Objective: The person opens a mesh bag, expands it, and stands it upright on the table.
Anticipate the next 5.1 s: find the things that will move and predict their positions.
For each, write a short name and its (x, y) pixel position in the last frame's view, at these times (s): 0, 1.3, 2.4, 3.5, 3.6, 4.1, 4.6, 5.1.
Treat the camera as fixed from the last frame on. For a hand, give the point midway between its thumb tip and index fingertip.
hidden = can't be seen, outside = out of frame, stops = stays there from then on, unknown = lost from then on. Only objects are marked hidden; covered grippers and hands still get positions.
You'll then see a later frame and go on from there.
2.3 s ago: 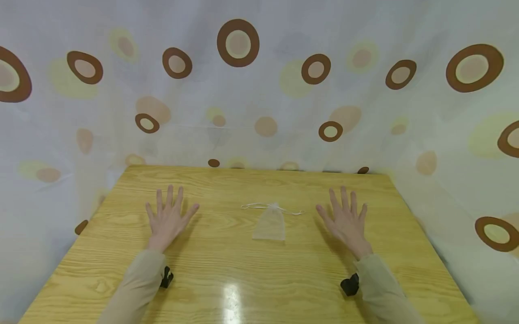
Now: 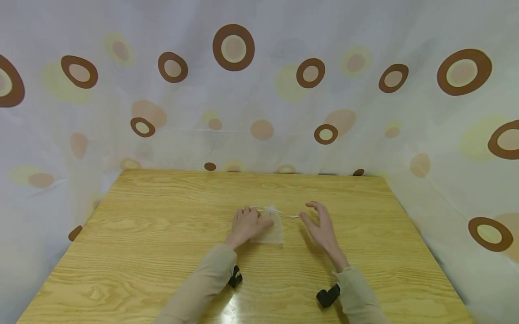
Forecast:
white mesh drawstring bag: (270, 228) (263, 238) (259, 249) (260, 247) (259, 247) (264, 247) (268, 242) (268, 240)
left hand: (272, 219) (268, 229) (274, 229) (272, 219) (272, 219) (271, 222) (268, 219) (267, 220)
right hand: (307, 207) (287, 212) (281, 220) (278, 220) (277, 220) (275, 220) (279, 216) (279, 217)

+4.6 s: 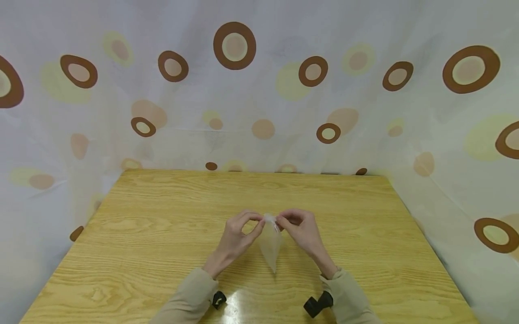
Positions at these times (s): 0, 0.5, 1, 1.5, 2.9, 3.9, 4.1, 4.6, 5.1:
white mesh drawstring bag: (270, 243) (271, 241) (270, 242) (270, 247) (280, 257) (272, 264) (278, 264) stops
left hand: (270, 219) (269, 221) (269, 223) (270, 219) (268, 225) (268, 228) (270, 226) (268, 230) (267, 226)
right hand: (281, 217) (281, 217) (282, 217) (282, 217) (276, 220) (281, 228) stops

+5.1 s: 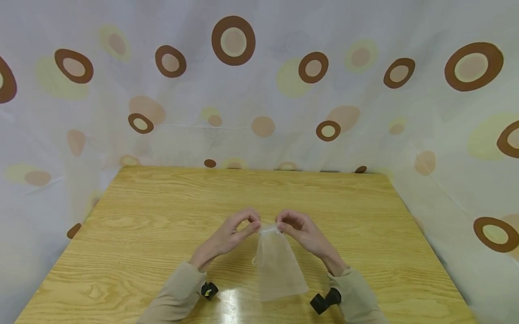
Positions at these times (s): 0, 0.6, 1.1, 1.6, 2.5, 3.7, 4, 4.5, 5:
white mesh drawstring bag: (278, 265) (280, 257) (275, 264) (269, 260) (261, 266) (264, 253) (265, 232) (263, 224) (264, 216)
left hand: (265, 224) (273, 232) (268, 231) (267, 231) (257, 231) (259, 226) (255, 212) (253, 214) (250, 213)
right hand: (283, 224) (281, 221) (283, 223) (276, 230) (282, 234) (276, 222) (279, 213) (281, 219) (280, 222)

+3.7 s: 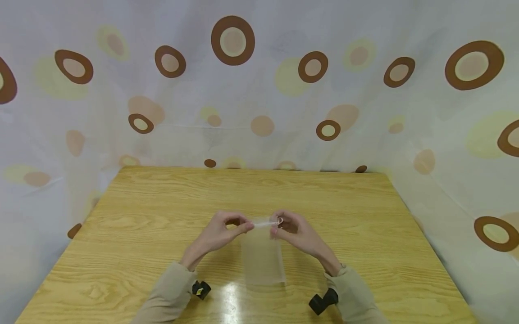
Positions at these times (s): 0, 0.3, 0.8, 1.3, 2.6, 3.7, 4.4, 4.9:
white mesh drawstring bag: (264, 253) (264, 232) (263, 224) (263, 215) (263, 240) (267, 243) (269, 243) (262, 248)
left hand: (259, 226) (255, 212) (252, 214) (250, 213) (269, 218) stops

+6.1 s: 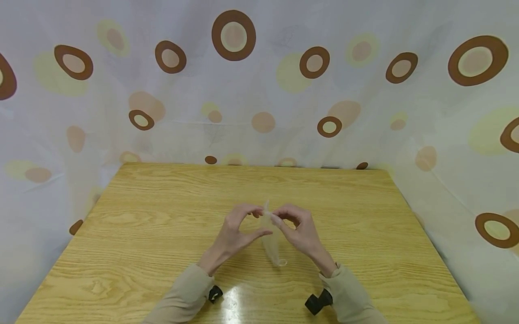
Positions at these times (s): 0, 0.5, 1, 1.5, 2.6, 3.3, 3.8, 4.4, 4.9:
white mesh drawstring bag: (272, 237) (271, 237) (270, 238) (264, 241) (279, 244) (278, 239) (268, 248) (277, 245) (267, 240)

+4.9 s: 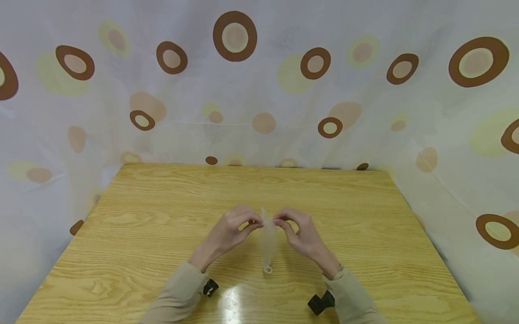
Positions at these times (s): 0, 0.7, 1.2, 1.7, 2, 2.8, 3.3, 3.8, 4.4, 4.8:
white mesh drawstring bag: (268, 240) (257, 235) (265, 236) (273, 235) (268, 238) (269, 240) (266, 240) (268, 239) (261, 238) (268, 229)

